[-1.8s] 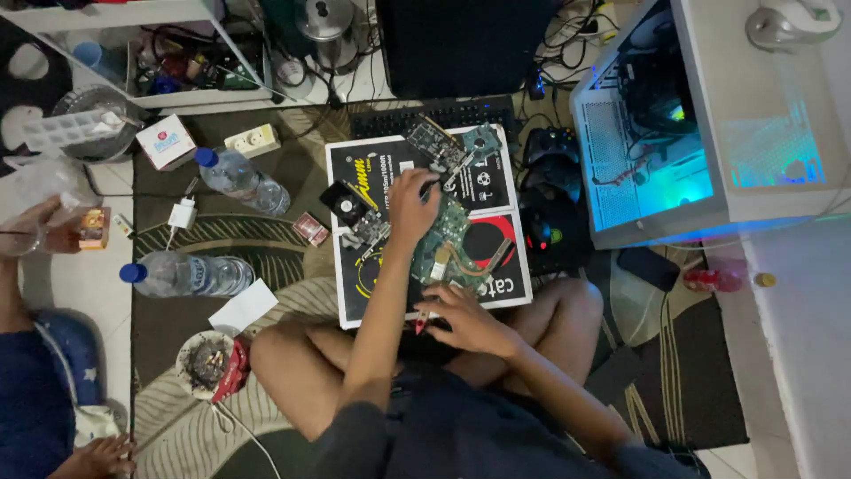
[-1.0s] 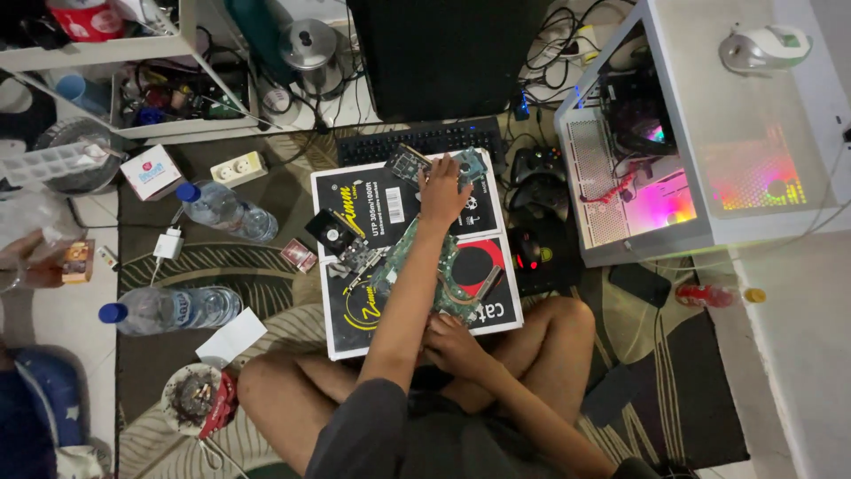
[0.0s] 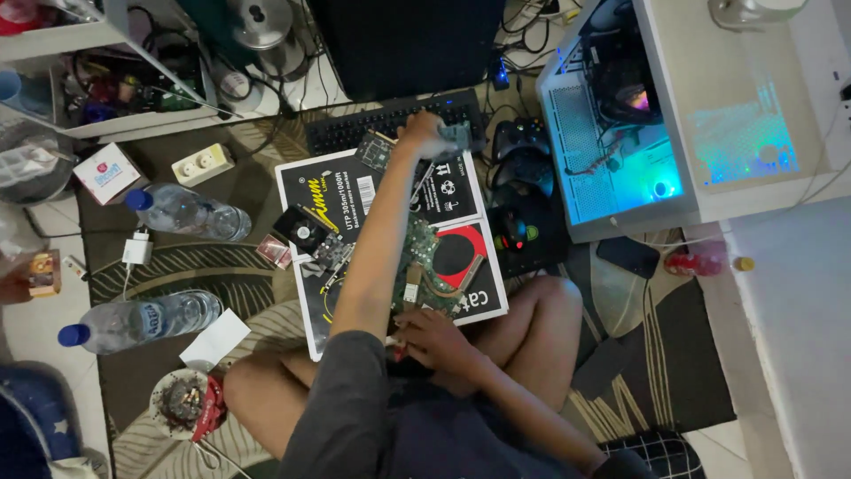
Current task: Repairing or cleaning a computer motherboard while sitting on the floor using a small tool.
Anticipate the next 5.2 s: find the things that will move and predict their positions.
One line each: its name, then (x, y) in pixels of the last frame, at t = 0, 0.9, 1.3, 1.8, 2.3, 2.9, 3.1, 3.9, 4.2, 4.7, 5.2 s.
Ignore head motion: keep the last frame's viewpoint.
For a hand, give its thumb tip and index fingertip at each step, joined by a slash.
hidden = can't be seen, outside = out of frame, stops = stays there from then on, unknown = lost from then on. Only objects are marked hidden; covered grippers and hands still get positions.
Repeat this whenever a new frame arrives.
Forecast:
small blue circuit board: (452, 138) (354, 315) (386, 350) (390, 325) (405, 302) (364, 285) (354, 281) (355, 278) (357, 282) (363, 281) (361, 290)
paintbrush with red-tipped wooden handle: (407, 309) (432, 309) (442, 335) (435, 334) (439, 314) (414, 296) (404, 297) (400, 304) (403, 306) (404, 297) (399, 295)
left hand: (457, 151)/(443, 139) (366, 307)/(357, 285) (377, 324)/(389, 304) (384, 300)/(391, 284) (393, 289)/(404, 280) (383, 282)/(382, 269) (375, 282)/(375, 269) (376, 285)/(379, 271) (379, 286)/(382, 273) (379, 281)/(379, 267) (377, 282)/(377, 266)
right hand: (405, 343)/(397, 338) (434, 319)/(422, 310) (433, 329)/(425, 329) (422, 334)/(412, 335) (430, 311)/(419, 320) (450, 191)/(445, 186) (453, 185)/(453, 180) (435, 126)/(438, 145) (467, 135)/(462, 138) (489, 240)/(494, 218) (488, 227)/(493, 206)

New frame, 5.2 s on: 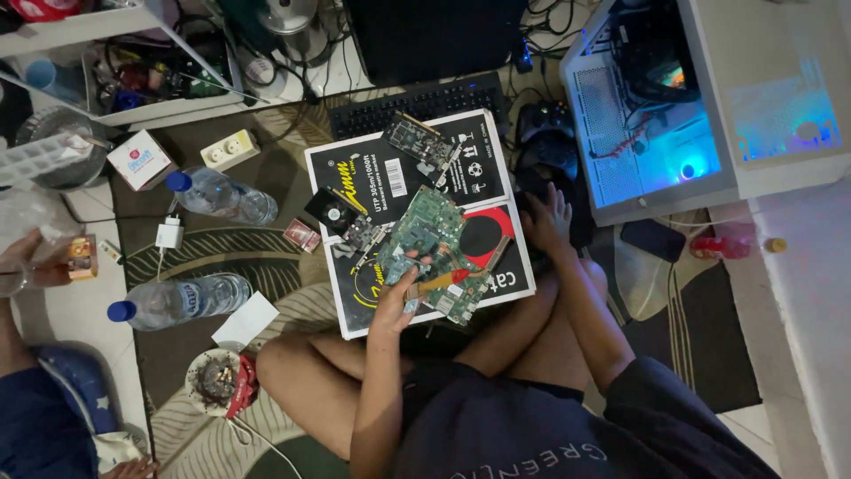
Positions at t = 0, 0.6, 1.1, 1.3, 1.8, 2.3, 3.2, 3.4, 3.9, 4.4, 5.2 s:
small blue circuit board: (404, 275) (409, 274) (405, 296) (389, 287) (380, 271) (409, 247) (408, 249) stops
paintbrush with red-tipped wooden handle: (437, 282) (443, 313) (440, 330) (439, 336) (446, 336) (476, 244) (450, 243) (452, 237) (453, 238) (447, 248) (452, 238)
left hand: (416, 269)/(415, 253) (422, 272)/(420, 256) (409, 286)/(400, 270) (381, 278)/(387, 256) (381, 271)/(379, 244) (379, 230)/(413, 213) (391, 232)/(407, 211) (395, 235)/(407, 217) (394, 232)/(412, 230) (395, 233)/(405, 217) (399, 233)/(404, 222)
right hand: (521, 215)/(525, 194) (445, 312)/(437, 275) (434, 322)/(422, 314) (435, 339)/(418, 328) (436, 349)/(429, 338) (513, 236)/(483, 231) (461, 243)/(445, 238) (463, 240)/(448, 230) (465, 235)/(447, 230) (457, 241)/(440, 241) (462, 235)/(447, 229)

